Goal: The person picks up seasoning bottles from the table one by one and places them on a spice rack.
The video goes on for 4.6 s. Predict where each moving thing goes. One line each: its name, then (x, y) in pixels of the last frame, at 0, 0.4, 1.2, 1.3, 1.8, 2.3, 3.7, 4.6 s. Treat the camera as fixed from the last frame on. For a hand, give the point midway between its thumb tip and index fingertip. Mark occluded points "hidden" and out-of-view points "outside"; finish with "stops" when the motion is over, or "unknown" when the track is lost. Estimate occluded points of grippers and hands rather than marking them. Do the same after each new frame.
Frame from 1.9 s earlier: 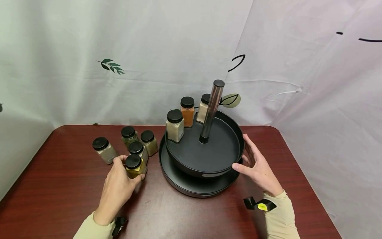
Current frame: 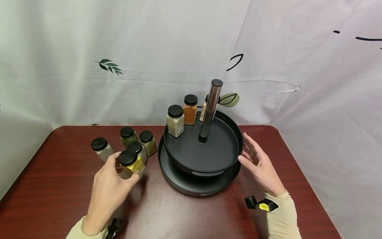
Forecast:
yellow spice jar with black lid: (132, 163) (133, 160) (138, 147) (139, 145) (145, 138) (151, 130) (173, 129) (174, 131)
left hand: (125, 164) (126, 160) (129, 148) (130, 146) (136, 139) (144, 130) (169, 129) (170, 131)

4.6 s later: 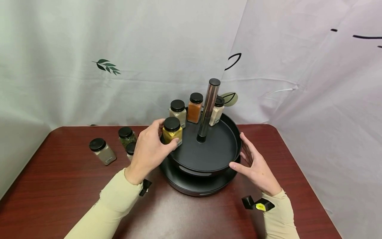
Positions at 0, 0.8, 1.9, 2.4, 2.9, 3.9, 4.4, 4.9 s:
yellow spice jar with black lid: (173, 131) (180, 126) stops
pale gray spice jar with black lid: (131, 151) (131, 151) (131, 151) (131, 151) (131, 151) (144, 158) stops
left hand: (168, 131) (141, 134) (127, 144) (128, 150) (128, 152) (131, 154) stops

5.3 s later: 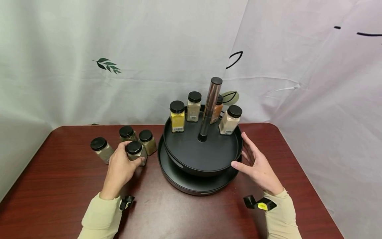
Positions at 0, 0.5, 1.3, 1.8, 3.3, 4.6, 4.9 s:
pale gray spice jar with black lid: (137, 153) (137, 153) (135, 152) (131, 147) (147, 132) (172, 129) (174, 131)
left hand: (131, 151) (131, 151) (129, 150) (127, 146) (143, 128) (171, 126) (174, 128)

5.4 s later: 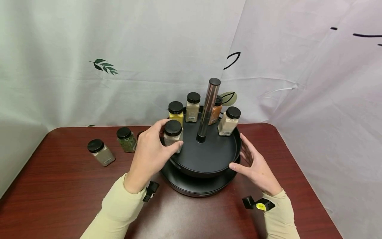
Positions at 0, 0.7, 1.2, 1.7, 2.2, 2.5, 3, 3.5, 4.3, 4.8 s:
left hand: (173, 133) (175, 135) (168, 134) (145, 136) (130, 136) (122, 137) (111, 139) (103, 140) (90, 142) (86, 146)

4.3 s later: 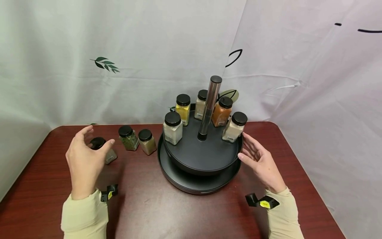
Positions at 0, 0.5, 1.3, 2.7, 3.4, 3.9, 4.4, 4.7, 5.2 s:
gray-brown spice jar with black lid: (104, 151) (104, 151) (104, 151) (100, 149) (93, 141) (97, 137) (109, 136) (125, 132) (143, 130)
left hand: (94, 132) (91, 136) (93, 142) (97, 148) (88, 136) (95, 133) (108, 133) (122, 130) (141, 128)

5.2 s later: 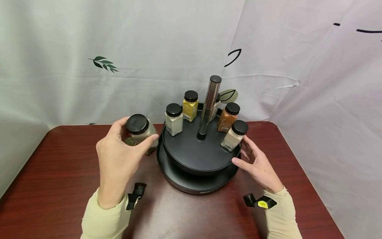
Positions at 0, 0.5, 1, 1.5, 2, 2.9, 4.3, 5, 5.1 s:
gray-brown spice jar with black lid: (142, 131) (160, 130) (172, 134) (175, 137) stops
left hand: (140, 128) (161, 129) (173, 133) (175, 136) (176, 139) (171, 136) (116, 127) (121, 131) (122, 132)

